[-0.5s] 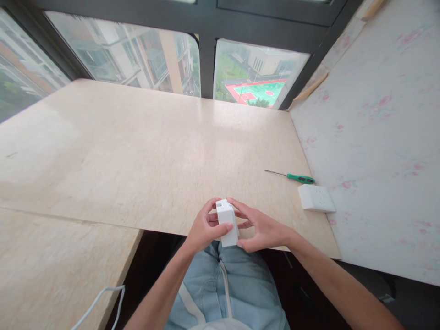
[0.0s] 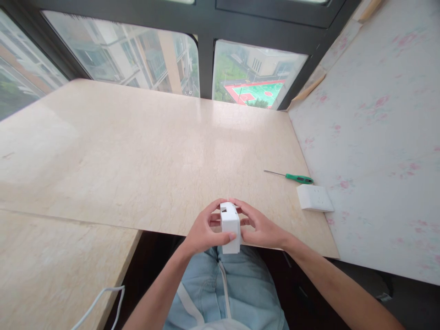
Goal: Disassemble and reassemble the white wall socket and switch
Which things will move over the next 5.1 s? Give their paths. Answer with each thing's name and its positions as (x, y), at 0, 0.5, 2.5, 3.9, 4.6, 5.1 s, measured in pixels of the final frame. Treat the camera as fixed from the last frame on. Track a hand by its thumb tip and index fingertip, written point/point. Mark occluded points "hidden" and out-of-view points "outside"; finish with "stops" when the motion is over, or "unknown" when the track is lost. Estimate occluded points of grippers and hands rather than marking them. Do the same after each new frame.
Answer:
white wall switch box: (230, 227) (232, 223) (240, 226) (230, 216) (226, 209) (218, 207)
green-handled screwdriver: (291, 177) (291, 177) (291, 177) (291, 177) (284, 169) (273, 207)
left hand: (234, 236)/(229, 203) (234, 248)/(228, 201) (239, 238)/(239, 211) (233, 228)/(221, 205) (225, 222)/(212, 193) (211, 210)/(217, 209)
right hand: (234, 233)/(227, 200) (240, 252)/(231, 204) unknown

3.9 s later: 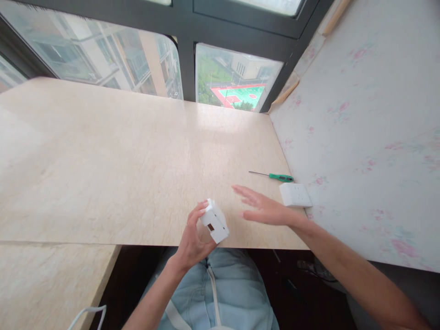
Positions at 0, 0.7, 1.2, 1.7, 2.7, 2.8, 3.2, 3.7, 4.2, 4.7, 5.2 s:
white wall switch box: (215, 221) (212, 214) (203, 213) (208, 218) stops
green-handled screwdriver: (274, 176) (267, 170) (254, 209) (254, 228) (252, 224) stops
left hand: (219, 233)/(205, 211) (211, 227)/(197, 198) (196, 216)/(202, 215) (213, 245)/(212, 208) (212, 239)/(218, 198) (213, 239)/(218, 198) (214, 239)/(219, 198) (214, 239)/(220, 201) stops
right hand: (241, 210)/(231, 186) (271, 172)/(269, 173) (254, 213)/(254, 213) (255, 231)/(256, 232) (261, 223)/(255, 227) (263, 224)/(254, 226) (252, 224)/(252, 226) (251, 226)/(256, 234) (249, 226)/(256, 234) (246, 229)/(252, 237) (245, 227)/(254, 235)

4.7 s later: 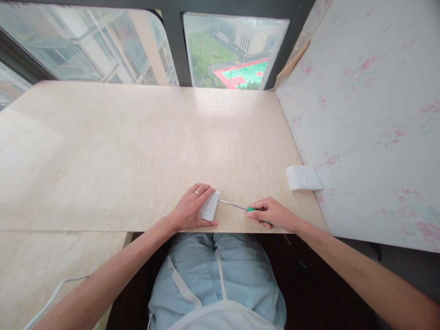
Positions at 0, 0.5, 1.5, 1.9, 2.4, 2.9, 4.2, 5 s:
green-handled screwdriver: (251, 211) (252, 208) (252, 203) (254, 209) (251, 205) (251, 199) (249, 205) (248, 206)
right hand: (246, 215)/(254, 222) (246, 213)/(256, 221) (248, 208)/(262, 215) (246, 209)/(251, 218) (248, 209)/(259, 218) (247, 205)/(261, 210) (251, 205)/(253, 208) (244, 209)/(251, 216)

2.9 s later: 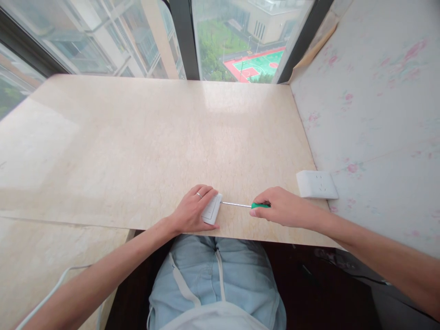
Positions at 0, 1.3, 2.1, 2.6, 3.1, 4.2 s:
white wall switch box: (211, 208) (210, 208) (210, 207) (209, 213) (196, 206) (205, 211)
green-handled screwdriver: (256, 206) (254, 212) (253, 212) (247, 214) (267, 215) (248, 217)
left hand: (220, 226)/(221, 193) (222, 230)/(220, 193) (221, 234)/(219, 193) (223, 235)/(219, 199) (156, 207)/(176, 174) (209, 230)/(214, 191)
right hand: (251, 212)/(267, 219) (256, 212)/(258, 215) (248, 215)/(255, 223) (242, 218)/(254, 227) (261, 212)/(256, 218) (239, 217)/(249, 230)

